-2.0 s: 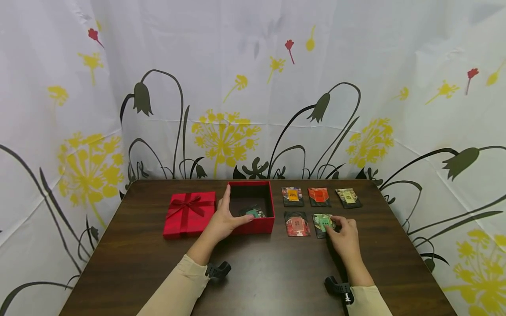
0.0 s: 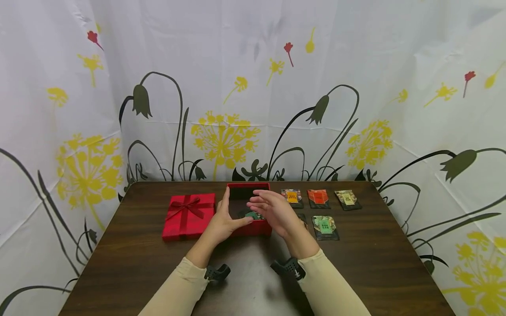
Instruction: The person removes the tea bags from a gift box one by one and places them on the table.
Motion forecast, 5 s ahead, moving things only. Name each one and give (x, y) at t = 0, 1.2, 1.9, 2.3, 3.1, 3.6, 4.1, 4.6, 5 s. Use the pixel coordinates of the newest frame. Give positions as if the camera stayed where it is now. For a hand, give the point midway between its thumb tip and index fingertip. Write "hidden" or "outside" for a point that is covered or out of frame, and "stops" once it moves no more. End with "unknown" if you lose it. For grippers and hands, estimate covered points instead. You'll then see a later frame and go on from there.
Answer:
teal tea bag: (253, 215) (252, 214) (246, 212) (237, 211) (241, 198) (241, 193) (250, 187) (250, 183) (275, 194)
right hand: (247, 191) (235, 194) (230, 203) (231, 211) (232, 198) (230, 192) (239, 183) (242, 185) (267, 194)

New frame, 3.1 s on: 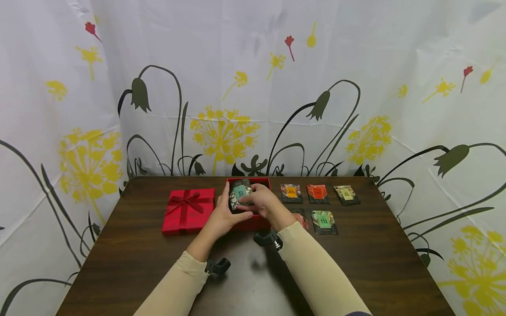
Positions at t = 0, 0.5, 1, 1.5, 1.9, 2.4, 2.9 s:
teal tea bag: (240, 194) (241, 189) (250, 183) (249, 179) (275, 190) (323, 205) (352, 220)
right hand: (231, 193) (230, 188) (239, 178) (242, 181) (267, 190) (317, 202) (340, 217)

